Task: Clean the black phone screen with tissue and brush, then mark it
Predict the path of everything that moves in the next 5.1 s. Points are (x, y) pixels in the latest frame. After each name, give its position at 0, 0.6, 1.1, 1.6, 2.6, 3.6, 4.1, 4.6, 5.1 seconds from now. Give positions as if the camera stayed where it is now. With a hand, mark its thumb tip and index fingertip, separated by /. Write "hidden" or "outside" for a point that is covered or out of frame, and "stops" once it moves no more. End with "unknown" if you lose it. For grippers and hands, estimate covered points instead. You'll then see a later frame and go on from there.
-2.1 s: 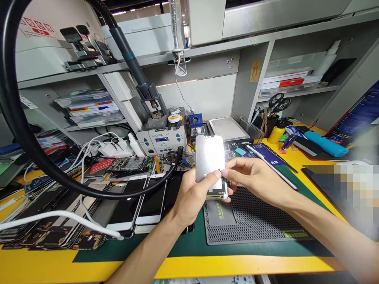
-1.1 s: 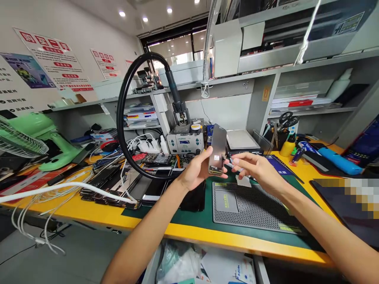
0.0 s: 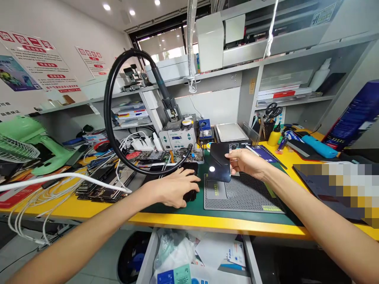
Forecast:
black phone screen with silver back: (220, 162) (218, 165) (219, 172) (210, 181) (205, 181) stops
left hand: (185, 206)/(199, 195) (192, 198)/(199, 198) (195, 200)/(202, 192) (193, 203)/(199, 188) (193, 202)/(199, 188) (208, 244)/(210, 227) (123, 210)/(129, 198) (123, 209)/(132, 200) (114, 213)/(120, 205)
right hand: (225, 157)/(231, 158) (222, 159)/(229, 161) (220, 165)/(228, 168) (212, 172)/(219, 177) (211, 175)/(211, 172) (215, 174)/(215, 175) unknown

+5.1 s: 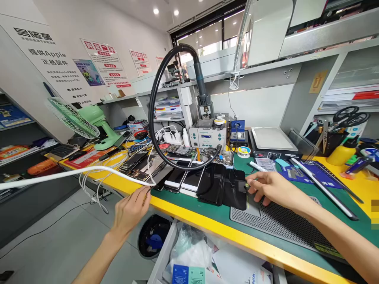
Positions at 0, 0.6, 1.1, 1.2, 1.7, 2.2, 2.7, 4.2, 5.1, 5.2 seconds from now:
black phone screen: (155, 181) (168, 200) (247, 171) (254, 171) (271, 164) (246, 150) (241, 152) (232, 143) (231, 147) (234, 150)
folded white tissue: hidden hidden (272, 185) (272, 185) (272, 185) (272, 185) (266, 180) (298, 145) hidden hidden
white pen-shaped brush: (258, 167) (258, 167) (258, 167) (258, 167) (258, 167) (258, 167) (258, 167) (258, 167) (266, 167) (289, 157)
left hand: (146, 194)/(150, 189) (150, 215)/(151, 211) (230, 174)/(223, 186) (239, 173)/(230, 184) (251, 144)/(276, 161) (235, 136)/(262, 153) (230, 137)/(256, 150) (223, 132)/(248, 141) (234, 139)/(244, 143) (238, 142)/(248, 147)
right hand: (249, 184)/(247, 183) (253, 174)/(252, 176) (270, 166)/(266, 169) (273, 160)/(276, 169) (282, 155)/(289, 164) (284, 153)/(279, 158) (271, 184)/(271, 188) (291, 150)/(290, 156) (281, 175)/(283, 172) (298, 172)/(302, 170)

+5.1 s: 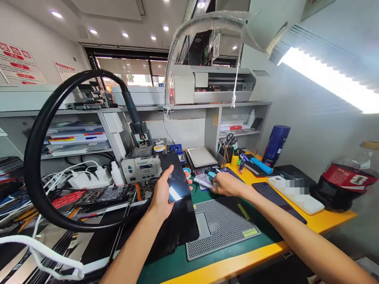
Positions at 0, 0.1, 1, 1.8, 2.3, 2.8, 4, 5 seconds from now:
black phone screen with silver back: (187, 221) (187, 221) (187, 221) (187, 221) (191, 219) (190, 221) (192, 227) (188, 227)
black phone screen: (175, 177) (178, 179) (202, 196) (228, 212) (230, 220) stops
white pen-shaped brush: (204, 184) (215, 172) hidden hidden hidden hidden hidden (234, 189)
left hand: (176, 168)/(185, 169) (180, 170)/(189, 172) (197, 182)/(215, 195) (194, 209)/(190, 181) (195, 249)/(194, 193) (190, 254)/(192, 197) (190, 265)/(194, 203) (181, 197)/(183, 196)
right hand: (215, 186)/(215, 183) (222, 180)/(224, 177) (216, 178)/(229, 185) (225, 197)/(239, 196) (229, 206)/(244, 201) (229, 207)/(243, 204) (224, 181)/(225, 189) (277, 136)/(281, 136)

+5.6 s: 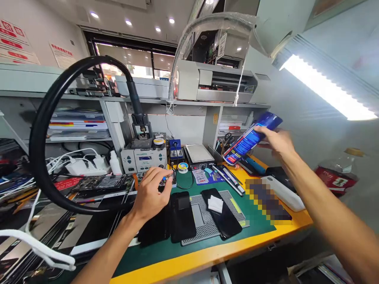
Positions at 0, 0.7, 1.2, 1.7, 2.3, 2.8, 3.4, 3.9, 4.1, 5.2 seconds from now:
blue spray can: (248, 142) (192, 153) (186, 162) stops
blue plastic cap: (271, 121) (197, 131) (187, 140) stops
left hand: (171, 179)/(175, 174) (164, 178)/(168, 173) (166, 180)/(170, 175) (170, 182)/(174, 178) (173, 185)/(178, 180) (176, 187)/(180, 182) (177, 187)/(181, 183) stops
right hand: (255, 128)/(256, 129) (190, 142)/(197, 139) (185, 156)/(191, 147) (222, 175)/(220, 173) (248, 150)/(249, 149) (241, 146)/(243, 144) (243, 142)/(245, 142) (242, 147)/(244, 146) stops

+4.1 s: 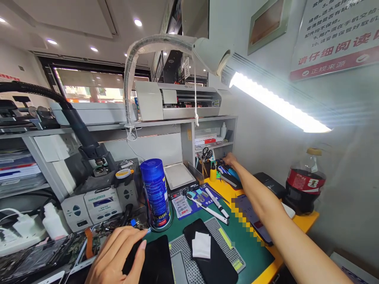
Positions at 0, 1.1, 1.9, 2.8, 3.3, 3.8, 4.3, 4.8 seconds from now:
blue spray can: (156, 197) (156, 197) (156, 197) (160, 205) stops
blue plastic cap: (152, 169) (152, 169) (152, 169) (152, 167) (152, 168) (151, 162) (173, 151) (242, 163)
left hand: (144, 245)/(148, 236) (143, 247)/(151, 237) (141, 245)/(149, 235) (163, 179)/(157, 172) unknown
right hand: (222, 160)/(224, 159) (222, 157)/(224, 156) (225, 145)/(225, 144) (136, 174)/(155, 156) (144, 170)/(154, 163) (142, 165)/(152, 155) (165, 149)/(175, 147) (238, 155)/(239, 152)

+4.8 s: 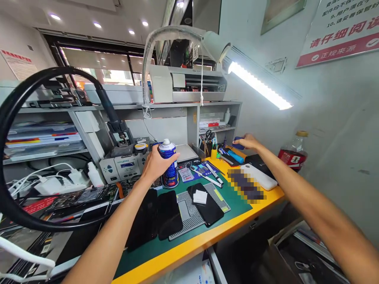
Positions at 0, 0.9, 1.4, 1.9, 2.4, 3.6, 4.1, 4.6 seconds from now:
folded white tissue: (200, 196) (200, 196) (200, 196) (202, 188) (186, 186) (184, 182) stops
blue plastic cap: (239, 143) (257, 155) (254, 153) stops
left hand: (177, 153)/(163, 146) (156, 172)/(147, 159) (151, 176)/(148, 168) (152, 181)/(151, 175) (190, 183)/(191, 183) (180, 172)/(181, 170) (171, 165)/(183, 171) (180, 172)/(186, 179)
right hand: (236, 136)/(238, 135) (248, 139)/(250, 139) (214, 185)/(216, 187) (203, 182)/(205, 185) (189, 179)/(189, 181) (183, 184)/(181, 191) (182, 181)/(181, 190) (185, 178)/(180, 182)

